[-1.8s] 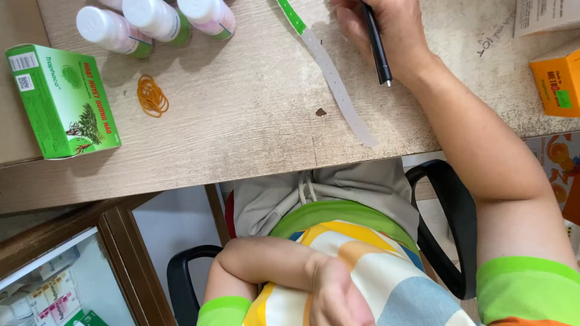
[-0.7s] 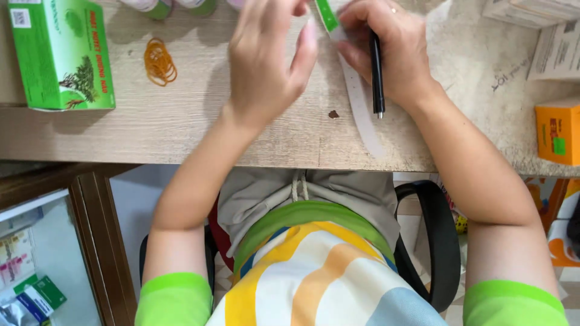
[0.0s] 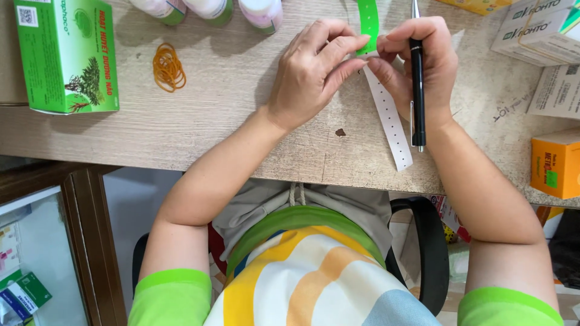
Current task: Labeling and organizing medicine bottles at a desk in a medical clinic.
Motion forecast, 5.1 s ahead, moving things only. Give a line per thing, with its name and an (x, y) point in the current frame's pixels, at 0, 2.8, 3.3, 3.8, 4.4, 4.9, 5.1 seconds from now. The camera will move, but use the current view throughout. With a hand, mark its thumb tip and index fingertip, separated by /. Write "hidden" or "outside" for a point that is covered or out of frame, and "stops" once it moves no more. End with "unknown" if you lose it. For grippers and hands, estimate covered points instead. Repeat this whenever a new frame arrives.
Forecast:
black ballpoint pen: (417, 80) (391, 76) (383, 79) (390, 77) (389, 80) stops
green label strip with white backing: (370, 59) (378, 45) (369, 48) (371, 44) (335, 57) (315, 83) (314, 95)
right hand: (367, 61)/(397, 39) (380, 51)/(385, 34) (377, 52)/(380, 36) (376, 51)/(381, 35) (366, 56)/(371, 39) stops

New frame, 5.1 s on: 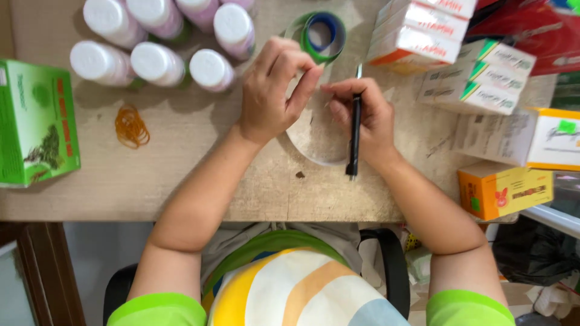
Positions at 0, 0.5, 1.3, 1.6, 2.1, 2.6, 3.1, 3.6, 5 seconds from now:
black ballpoint pen: (355, 125) (346, 127) (347, 138) (362, 129) (372, 120) (369, 120) (373, 117) (366, 116) (361, 118)
green label strip with white backing: (292, 136) (285, 142) (283, 165) (286, 161) (294, 154) (296, 150) (292, 154) (289, 129) (321, 120)
left hand: (320, 68)/(307, 65) (302, 75)/(294, 71) (296, 101)/(286, 95) (285, 95)/(279, 90) (292, 89)/(289, 78) (309, 85)/(291, 65) (300, 92)/(296, 80) (269, 62)/(268, 64) (330, 104)/(312, 65)
right hand: (334, 104)/(337, 90) (323, 108)/(331, 99) (320, 122)/(327, 113) (333, 115)/(338, 107) (343, 108)/(347, 98) (343, 107)/(346, 99) (343, 101)/(349, 91) (337, 100)/(344, 90) (340, 103)/(342, 91)

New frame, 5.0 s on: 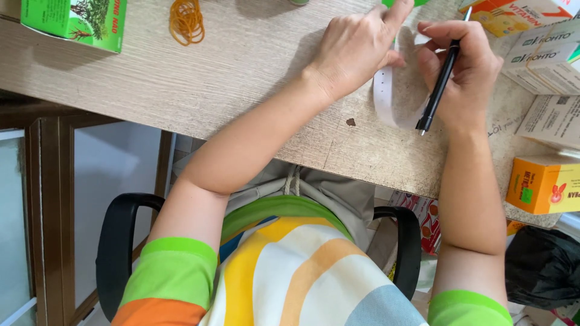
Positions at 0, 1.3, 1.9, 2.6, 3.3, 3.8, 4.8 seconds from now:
black ballpoint pen: (444, 74) (433, 65) (454, 57) (428, 207) (466, 65) (466, 51) (454, 47)
green label strip with white backing: (384, 74) (392, 51) (394, 60) (393, 63) (386, 53) stops
left hand: (402, 58)/(406, 1) (387, 81)/(402, 33) (374, 104)/(404, 62) (371, 107)/(402, 63) (364, 113)/(383, 62) (362, 110)/(388, 51) (359, 105)/(383, 54)
right hand: (426, 52)/(435, 35) (414, 48)/(435, 12) (428, 37)/(434, 15) (403, 189)/(409, 156) (427, 43)/(418, 49) (445, 32)/(434, 46) (425, 28)/(417, 39)

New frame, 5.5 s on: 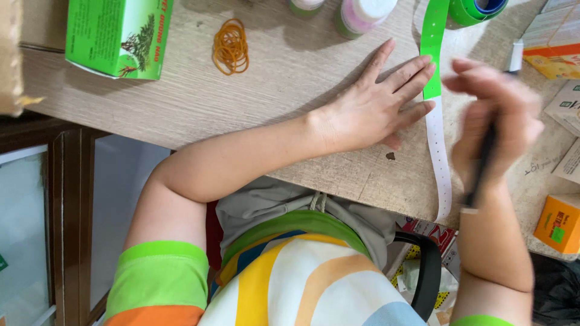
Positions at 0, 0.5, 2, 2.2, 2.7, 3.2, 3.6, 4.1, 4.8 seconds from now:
black ballpoint pen: (489, 140) (398, 65) (358, 60) (419, 77) (557, 118) (534, 126) (520, 126) (528, 116) (542, 109)
left hand: (393, 148)/(434, 97) (395, 150)/(441, 103) (401, 141)/(416, 113) (393, 147)/(434, 100) (397, 148)/(439, 103) (394, 145)/(434, 106) (392, 141)/(428, 106) (391, 143)/(431, 105) (390, 148)/(435, 110)
right hand: (480, 93)/(473, 76) (389, 41)/(380, 3) (342, 33)/outside (421, 31)/outside (523, 88)/(492, 89) (465, 100)/(475, 103) (450, 101)/(460, 107) (460, 98)/(468, 107) (462, 90)/(463, 100)

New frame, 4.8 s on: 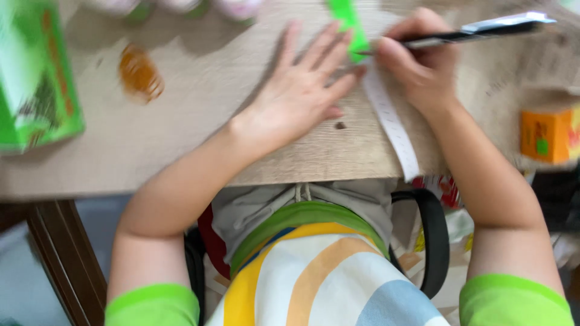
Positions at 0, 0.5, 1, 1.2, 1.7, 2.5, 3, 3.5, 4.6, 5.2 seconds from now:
black ballpoint pen: (456, 36) (174, 97) (146, 214) (146, 258) (131, 303) (362, 92) (465, 135) (475, 116) outside (511, 25)
left hand: (335, 116)/(361, 67) (198, 149)/(174, 118) (166, 230)/(150, 213) (168, 264)/(148, 255) (154, 213)/(147, 214) (280, 149)/(275, 126) (340, 157)/(358, 130) (356, 162)/(381, 124) (389, 57)/(411, 23) (377, 76)/(395, 41)
right hand: (381, 41)/(386, 49) (151, 104)/(121, 82) (135, 224)/(107, 213) (149, 270)/(115, 260) (144, 321)/(120, 318) (321, 77)/(294, 60) (416, 104)/(405, 110) (441, 91)/(424, 99) outside (423, 24)/(436, 28)

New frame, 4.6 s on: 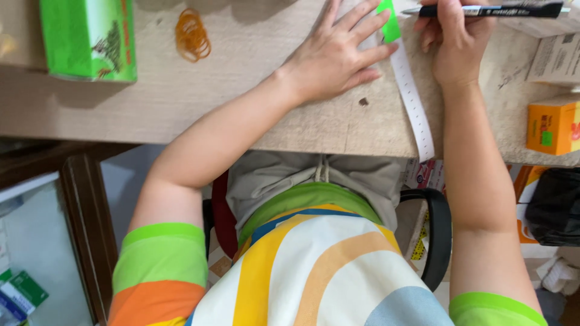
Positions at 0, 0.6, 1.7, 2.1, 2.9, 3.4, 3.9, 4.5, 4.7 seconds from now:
black ballpoint pen: (483, 11) (477, 50) (460, 66) (460, 65) (456, 64) (459, 64) stops
left hand: (372, 74)/(390, 46) (362, 90)/(377, 60) (360, 91)/(369, 66) (360, 88)/(369, 65) (356, 86)/(364, 68) (356, 88)/(364, 68) stops
right hand: outside/(432, 9) (402, 47)/(414, 51) (391, 54)/(407, 54) (392, 54)/(408, 56) (391, 53)/(406, 57) (390, 56)/(406, 59) (394, 56)/(410, 58) stops

